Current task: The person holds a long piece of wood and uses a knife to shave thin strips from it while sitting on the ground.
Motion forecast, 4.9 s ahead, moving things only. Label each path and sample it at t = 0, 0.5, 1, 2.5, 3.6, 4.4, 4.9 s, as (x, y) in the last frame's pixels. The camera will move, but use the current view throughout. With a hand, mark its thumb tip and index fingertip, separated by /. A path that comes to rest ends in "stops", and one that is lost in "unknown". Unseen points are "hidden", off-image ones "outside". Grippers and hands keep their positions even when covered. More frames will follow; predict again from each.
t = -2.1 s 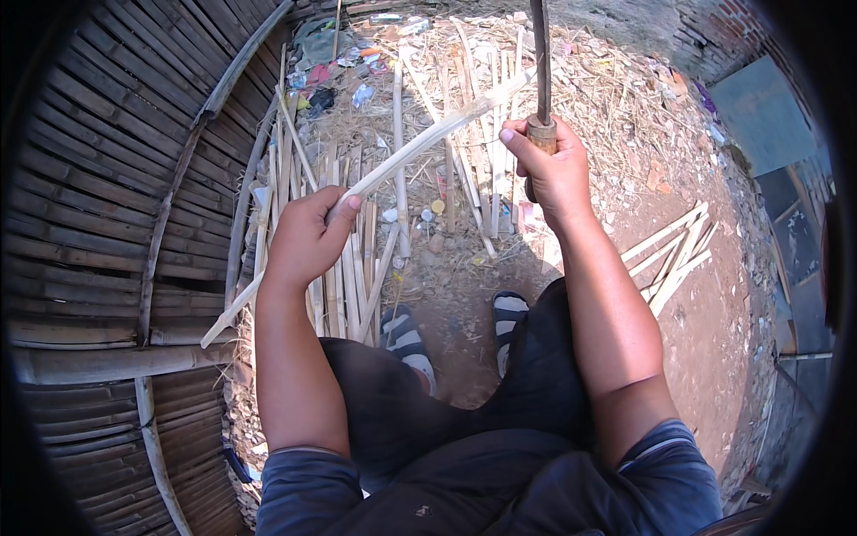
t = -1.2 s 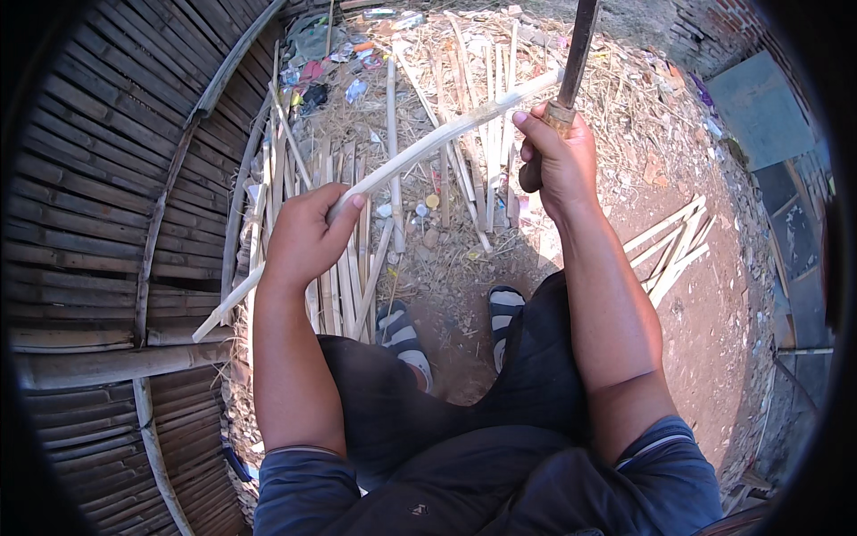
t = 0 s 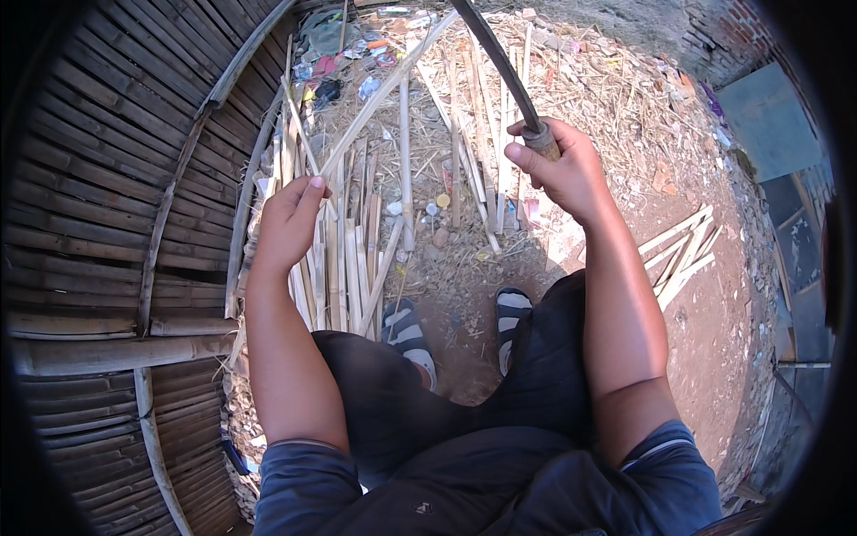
long pale bamboo strip: (331, 162) (333, 170) (356, 152) (347, 178) (394, 207) (476, 194) (466, 196)
machete with wooden handle: (506, 70) (498, 66) (500, 70) (443, 110) (508, 57) (584, 39) (612, 49)
left hand: (320, 180)/(325, 198) (326, 183)/(333, 200) (349, 207)/(341, 203) (361, 202)/(352, 194) (424, 216)/(409, 200) (435, 233)/(426, 198) (430, 233)/(417, 204)
right hand: (501, 149)/(515, 136) (517, 143)/(520, 128) (511, 161)/(516, 146) (504, 186)/(506, 166) (496, 150)/(497, 126) (539, 113)/(546, 103) (563, 107)/(566, 99)

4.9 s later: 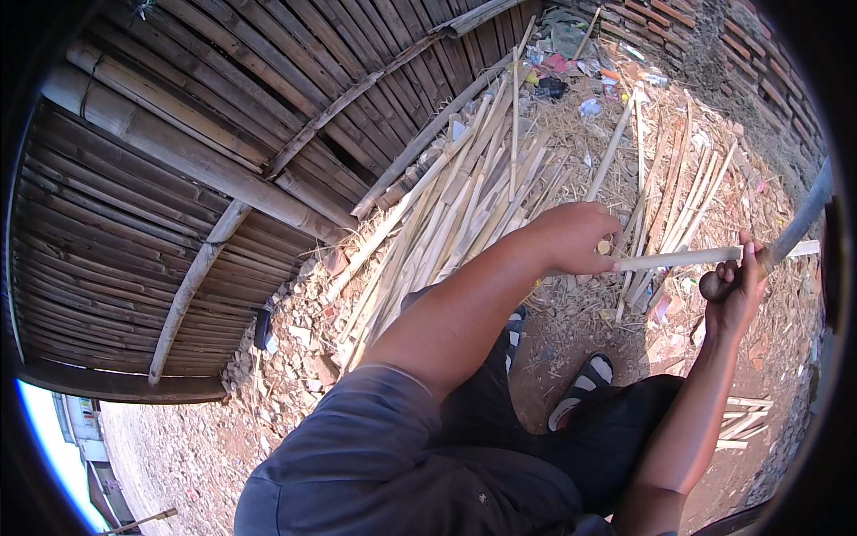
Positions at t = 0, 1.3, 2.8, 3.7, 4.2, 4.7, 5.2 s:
long pale bamboo strip: (649, 263) (656, 187) (524, 191) (547, 214) (533, 234) (529, 231) (521, 211)
machete with wooden handle: (799, 225) (750, 165) (705, 167) (573, 246) (582, 242) (607, 212) (647, 178)
left hand: (610, 272)/(610, 241) (576, 211)/(556, 191) (363, 292)/(335, 300) (362, 318)/(340, 331) (360, 325)/(338, 338) (360, 324)/(335, 334) (354, 314)/(333, 316)
right hand: (749, 245)/(751, 238) (719, 254)/(732, 244) (696, 247)/(707, 246) (651, 278)/(659, 260) (657, 279)/(665, 261) (666, 275)/(676, 258) (678, 269)/(691, 253)

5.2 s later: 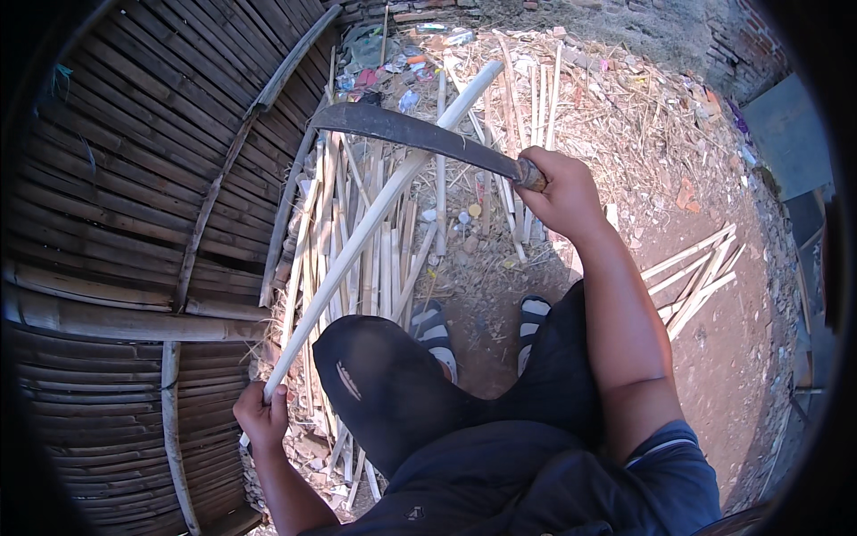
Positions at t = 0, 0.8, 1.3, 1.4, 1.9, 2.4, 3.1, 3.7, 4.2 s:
long pale bamboo strip: (364, 230) (373, 254) (366, 252) (358, 255) (349, 255) (337, 191) (440, 187) (433, 177) (435, 154)
machete with wooden handle: (435, 139) (402, 237) (410, 218) (430, 167) (461, 123) (482, 115) (432, 168) (400, 206) (437, 129)
left hand: (283, 383)/(272, 394) (294, 379)/(279, 391) (285, 383)/(269, 395) (284, 385)/(265, 397) (275, 389)/(259, 400) (279, 360)/(269, 374) (421, 241)/(392, 245) (422, 230)/(394, 227) (416, 219)/(386, 223)
right hand: (513, 191)/(517, 170) (485, 224)/(486, 204) (499, 220)/(495, 198) (508, 207)/(508, 186) (511, 187)/(515, 169) (522, 174)/(530, 165) (493, 207)/(507, 193) (478, 222)/(488, 200) (495, 193)/(512, 178)

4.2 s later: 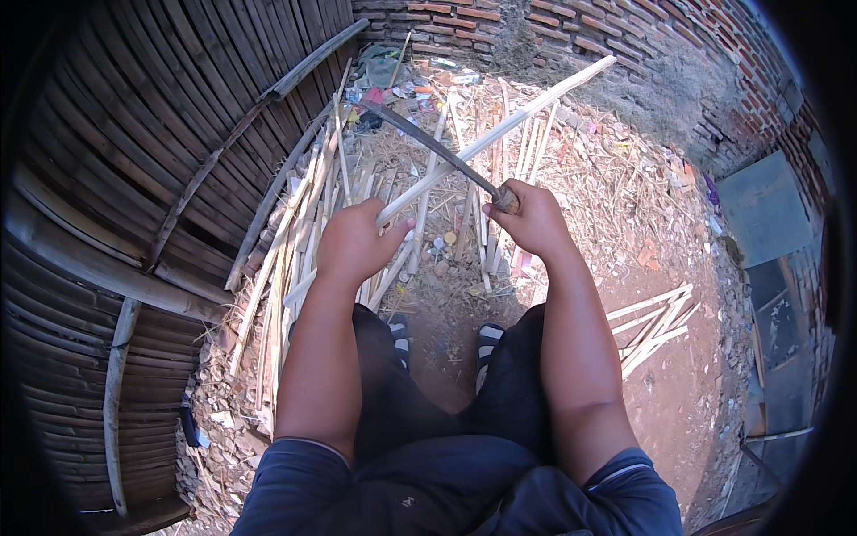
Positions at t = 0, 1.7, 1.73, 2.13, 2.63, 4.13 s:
long pale bamboo strip: (439, 173) (433, 192) (432, 190) (438, 186) (439, 177) (450, 188)
machete with wooden handle: (445, 153) (458, 174) (473, 159) (460, 170) (499, 140) (453, 177)
left hand: (411, 226)/(381, 225) (399, 226)/(374, 235) (399, 226)/(374, 235) (393, 225)/(369, 232) (388, 226)/(365, 232) (400, 241)/(374, 244)
right hand: (483, 217)/(499, 208) (501, 221)/(513, 213) (507, 216)/(520, 209) (508, 218)/(520, 208) (520, 205)/(532, 199) (507, 219)/(518, 208)

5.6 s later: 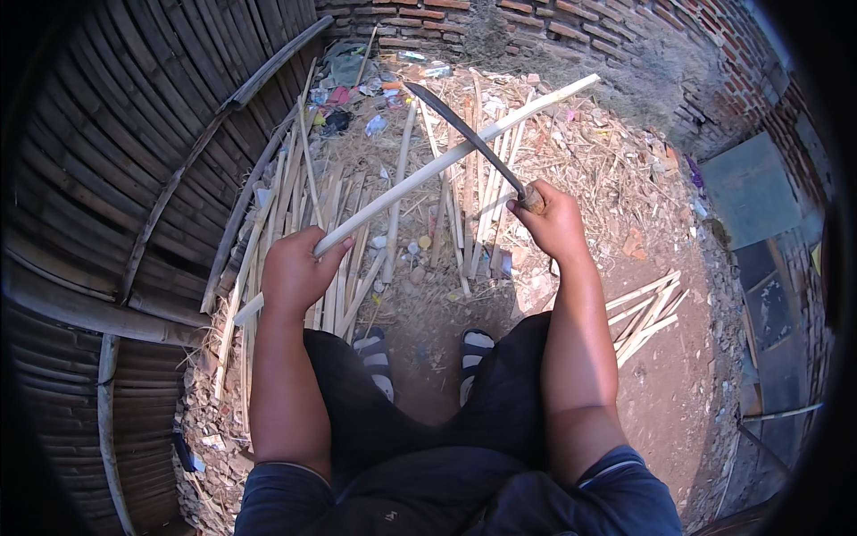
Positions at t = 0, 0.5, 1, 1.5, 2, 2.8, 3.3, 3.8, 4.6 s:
machete with wooden handle: (479, 143) (475, 145) (462, 157) (463, 160) (483, 141) (479, 137) (453, 156) (425, 196) (427, 182)
right hand: (509, 209)/(523, 202) (512, 206)/(526, 196) (507, 209)/(522, 202) (505, 212)/(519, 205) (509, 205)/(522, 202) (503, 206)/(521, 204) (494, 219)/(506, 211) (480, 233)/(492, 218) (474, 232)/(485, 218)

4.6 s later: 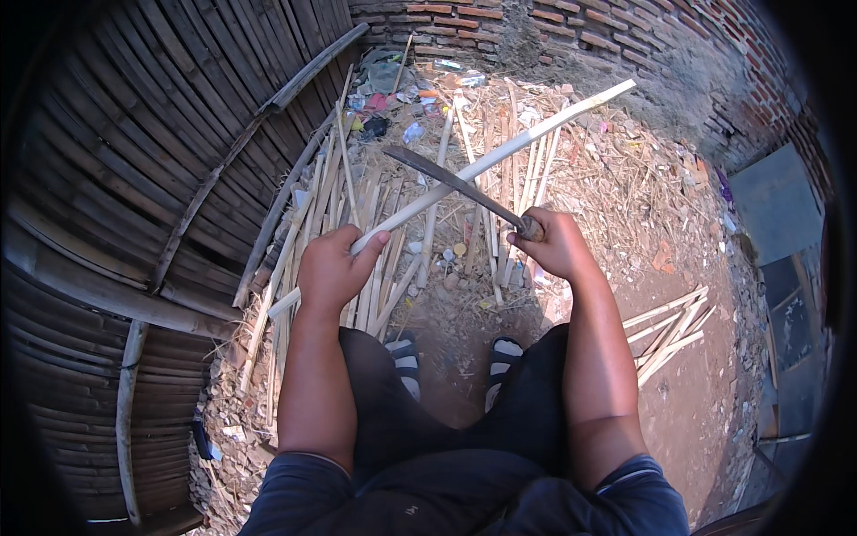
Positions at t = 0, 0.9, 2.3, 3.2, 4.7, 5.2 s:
long pale bamboo strip: (442, 190) (433, 197) (449, 280) (419, 283) stops
machete with wooden handle: (466, 189) (488, 179) (491, 233) (462, 254) (457, 245) (456, 246)
left hand: (387, 236)/(356, 253) (401, 227)/(373, 240) (417, 343)/(385, 340) (391, 353)/(364, 344) (385, 343)/(367, 332) (384, 343)/(367, 332)
right hand: (511, 240)/(521, 226) (520, 235)/(535, 227) (543, 283)/(557, 272) (514, 288)/(529, 267) (523, 278)/(519, 247) (519, 278)/(520, 247)

